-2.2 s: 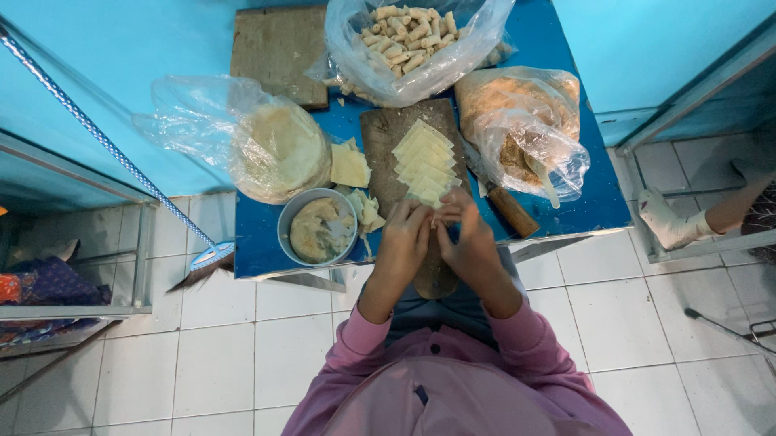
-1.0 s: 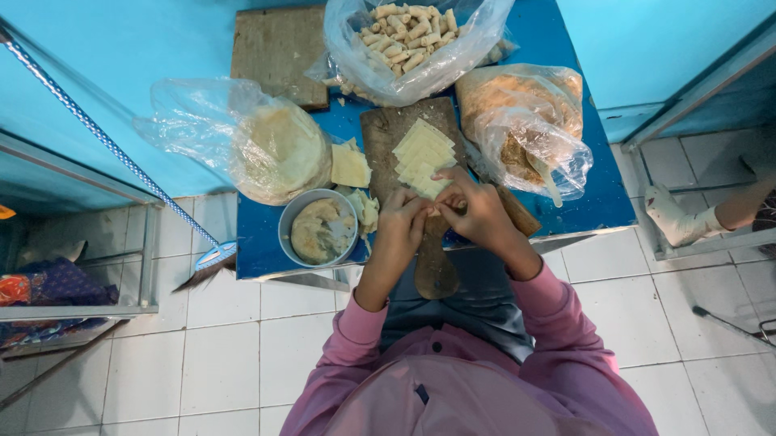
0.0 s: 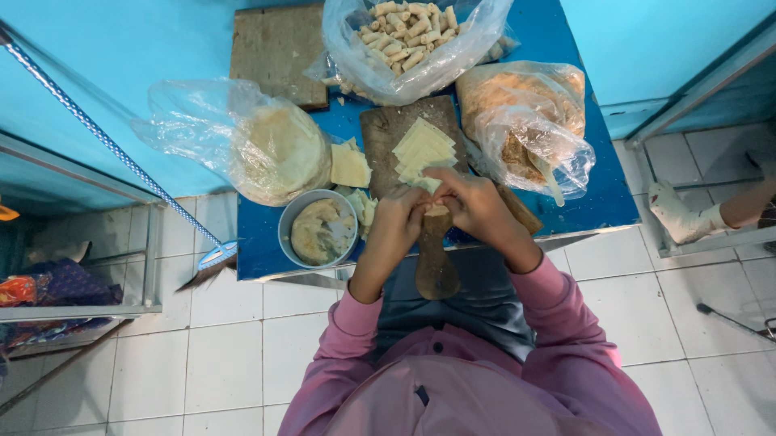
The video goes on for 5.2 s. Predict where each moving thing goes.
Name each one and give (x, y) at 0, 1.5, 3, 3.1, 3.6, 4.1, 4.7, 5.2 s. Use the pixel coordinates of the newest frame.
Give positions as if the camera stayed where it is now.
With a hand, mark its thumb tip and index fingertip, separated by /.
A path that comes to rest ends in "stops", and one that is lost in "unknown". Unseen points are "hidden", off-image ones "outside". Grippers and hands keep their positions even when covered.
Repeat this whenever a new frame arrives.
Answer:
small plastic spoon: (548, 177) (548, 177) (537, 162) (543, 161) (548, 148) (561, 155) (559, 157) (558, 161)
pale spring roll wrapper: hidden (438, 196) (439, 200) (439, 200) (435, 205) (429, 214) stops
left hand: (427, 206)/(425, 201) (418, 197)/(413, 162) (421, 210)/(413, 200) (426, 205)/(415, 192) (416, 210)/(409, 189) (409, 209)/(405, 198) (405, 221)/(406, 204) (408, 222)/(410, 212)
right hand: (443, 199)/(426, 173) (450, 174)/(463, 143) (550, 176)/(557, 156) (553, 170)/(563, 151) (562, 156)/(575, 143) (581, 157)/(603, 146) (572, 157)/(595, 153) (573, 158)/(597, 152)

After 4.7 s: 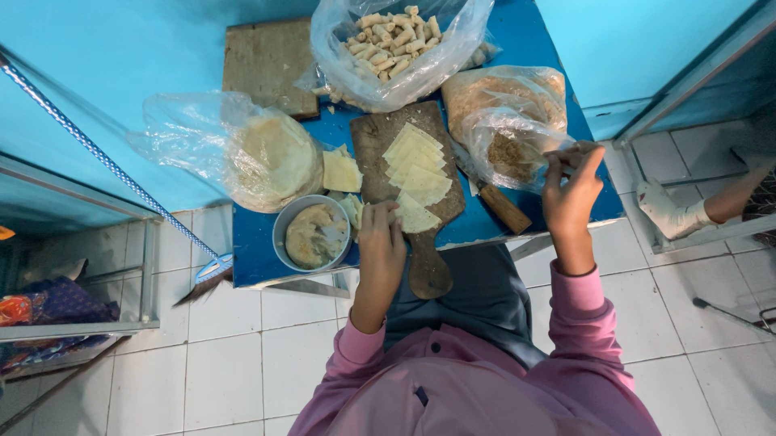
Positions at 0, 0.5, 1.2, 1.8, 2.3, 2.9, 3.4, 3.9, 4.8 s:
small plastic spoon: (541, 155) (540, 159) (441, 214) (436, 209) (473, 191) (524, 167) stops
left hand: (396, 221)/(396, 205) (398, 222)/(400, 212) (398, 223)/(395, 209) (397, 222)/(395, 210) (400, 224)/(404, 215) (404, 227)/(407, 219) (402, 228)/(403, 218) (405, 237)/(403, 222) (400, 223)/(403, 217)
right hand: (554, 154)/(575, 150) (555, 156)/(577, 149) (459, 211)/(477, 199) (466, 225)/(475, 222) (497, 187)/(520, 160) (428, 217)/(439, 182) (410, 235)/(414, 200) (418, 230)/(403, 205) (417, 218)/(408, 186)

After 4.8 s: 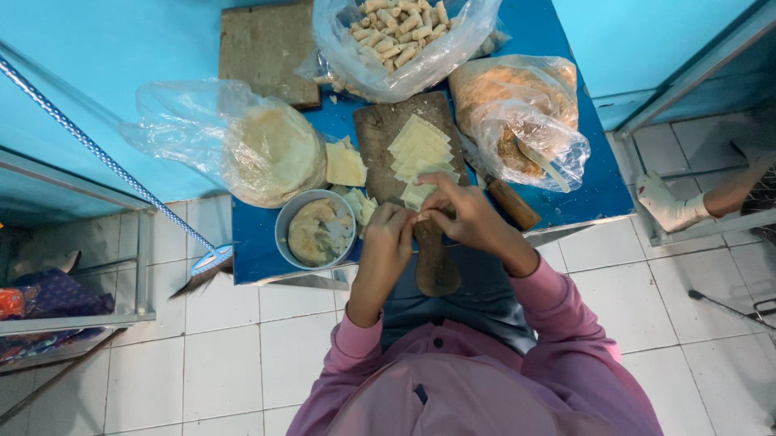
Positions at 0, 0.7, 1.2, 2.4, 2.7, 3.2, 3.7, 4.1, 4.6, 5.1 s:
pale spring roll wrapper: (417, 201) (414, 200) (413, 198) (411, 190) (428, 216) hidden hidden hidden hidden hidden
pale spring roll wrapper: (435, 183) (435, 183) (435, 183) (435, 183) (435, 183) (435, 183) (437, 184) (440, 190) (435, 211) (431, 210)
left hand: (411, 220)/(414, 214) (413, 219)/(412, 212) (409, 210)/(410, 203) (398, 196)/(398, 177) (426, 214)/(408, 180) (419, 201)/(403, 183) (419, 195)/(411, 188) (419, 195)/(412, 187) (414, 219)/(407, 211) (412, 221)/(403, 210)
right hand: (428, 215)/(420, 182) (425, 215)/(416, 186) (422, 204)/(412, 180) (421, 192)/(416, 150) (434, 214)/(424, 170) (504, 133)/(531, 85) (550, 182)/(561, 162) (558, 169)/(576, 149) (565, 150)/(587, 136) (587, 173)/(613, 163)

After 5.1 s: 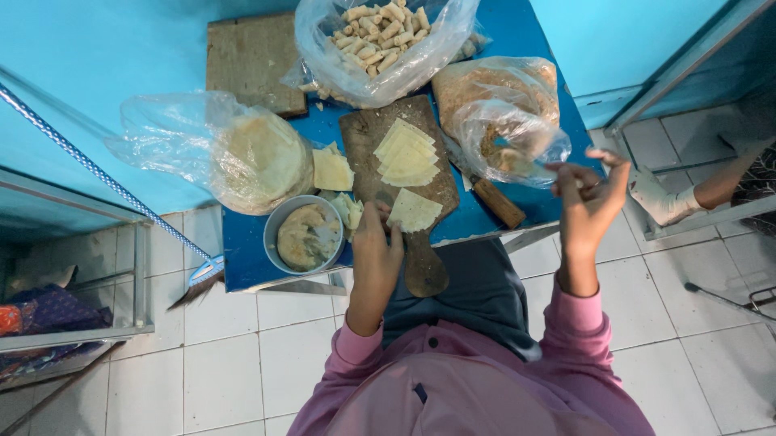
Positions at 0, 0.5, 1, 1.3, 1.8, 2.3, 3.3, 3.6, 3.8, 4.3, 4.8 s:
small plastic spoon: (531, 166) (440, 210) (463, 192) (513, 153) stops
pale spring roll wrapper: (413, 211) (416, 212) (416, 210) (417, 208) (414, 208) (408, 203) (406, 202) (404, 202) (404, 202) (404, 199) (402, 193)
left hand: (396, 222)/(387, 212) (396, 215)/(389, 207) (402, 214)/(395, 206) (402, 215)/(400, 208) (405, 218)/(408, 210) (403, 219)/(404, 208) (398, 214)/(400, 199) (401, 214)/(402, 207) (403, 219)/(401, 210) (398, 208)/(402, 202) (396, 206)/(396, 199)
right hand: (565, 168)/(590, 158) (459, 214)/(476, 200) (494, 209)/(507, 212) (516, 179)/(527, 151) (434, 206)/(442, 170) (412, 223)/(420, 189) (417, 209)/(408, 176) (415, 212)/(408, 186) (417, 216)/(408, 187) (419, 200)/(404, 182) (406, 202)/(402, 180)

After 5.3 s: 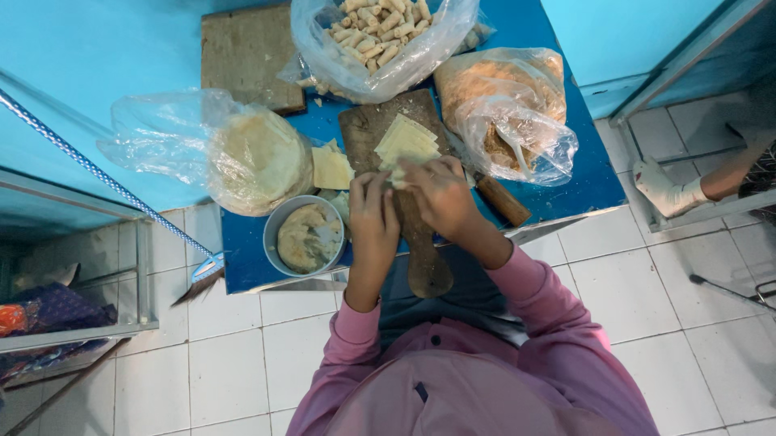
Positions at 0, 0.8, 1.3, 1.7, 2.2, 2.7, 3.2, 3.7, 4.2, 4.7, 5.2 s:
small plastic spoon: (517, 148) (517, 146) (517, 145) (525, 143) (541, 142) (546, 155) (450, 217) (452, 217) (521, 153) stops
pale spring roll wrapper: (411, 167) (411, 167) (419, 167) (429, 196) (424, 217) (421, 219) (419, 217) (420, 218) (423, 216) (416, 212) (410, 210)
left hand: (388, 191)/(387, 172) (402, 181)/(386, 167) (405, 176)/(396, 161) (412, 202)/(405, 189) (406, 227)/(401, 214) (402, 228)/(396, 219) (404, 227)/(396, 218) (404, 225)/(399, 218) (407, 224)/(409, 219) (413, 227)/(412, 218) (410, 231)/(410, 221)
right hand: (413, 189)/(401, 155) (486, 127)/(514, 72) (527, 187)/(523, 155) (529, 159)/(528, 131) (552, 145)/(567, 124) (583, 155)/(613, 142) (482, 219)/(502, 203) (482, 243)/(488, 250) (472, 204)/(484, 188) (429, 225)/(443, 205) (422, 237)/(425, 218)

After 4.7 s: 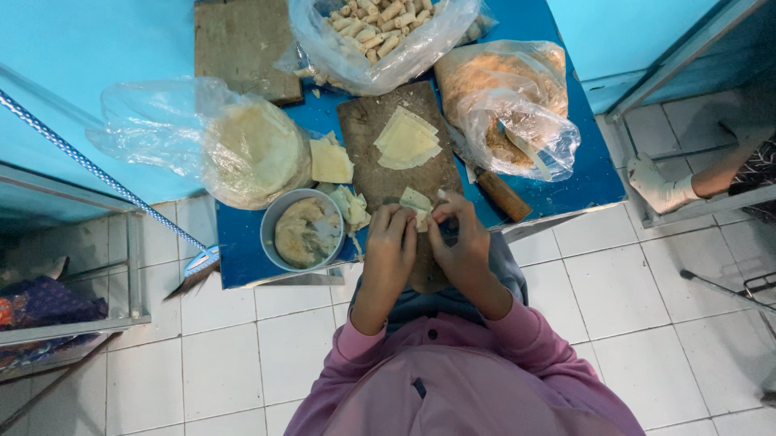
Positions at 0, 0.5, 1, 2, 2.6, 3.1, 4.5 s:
small plastic spoon: (525, 148) (525, 148) (525, 148) (525, 148) (525, 148) (525, 148) (540, 159)
pale spring roll wrapper: (416, 207) (411, 205) (411, 204) (410, 201) (408, 199) (403, 191) hidden
left hand: (413, 222)/(412, 213) (410, 226)/(410, 217) (411, 226)/(411, 215) (409, 217)/(407, 210) (403, 208)/(406, 201) (396, 201)/(398, 190) (397, 143)/(381, 130)
right hand: (429, 220)/(444, 200) (422, 232)/(425, 214) (425, 222)/(427, 196) (424, 212)/(413, 190) (420, 206)/(415, 188) (422, 198)/(408, 181) (547, 179)/(560, 165)

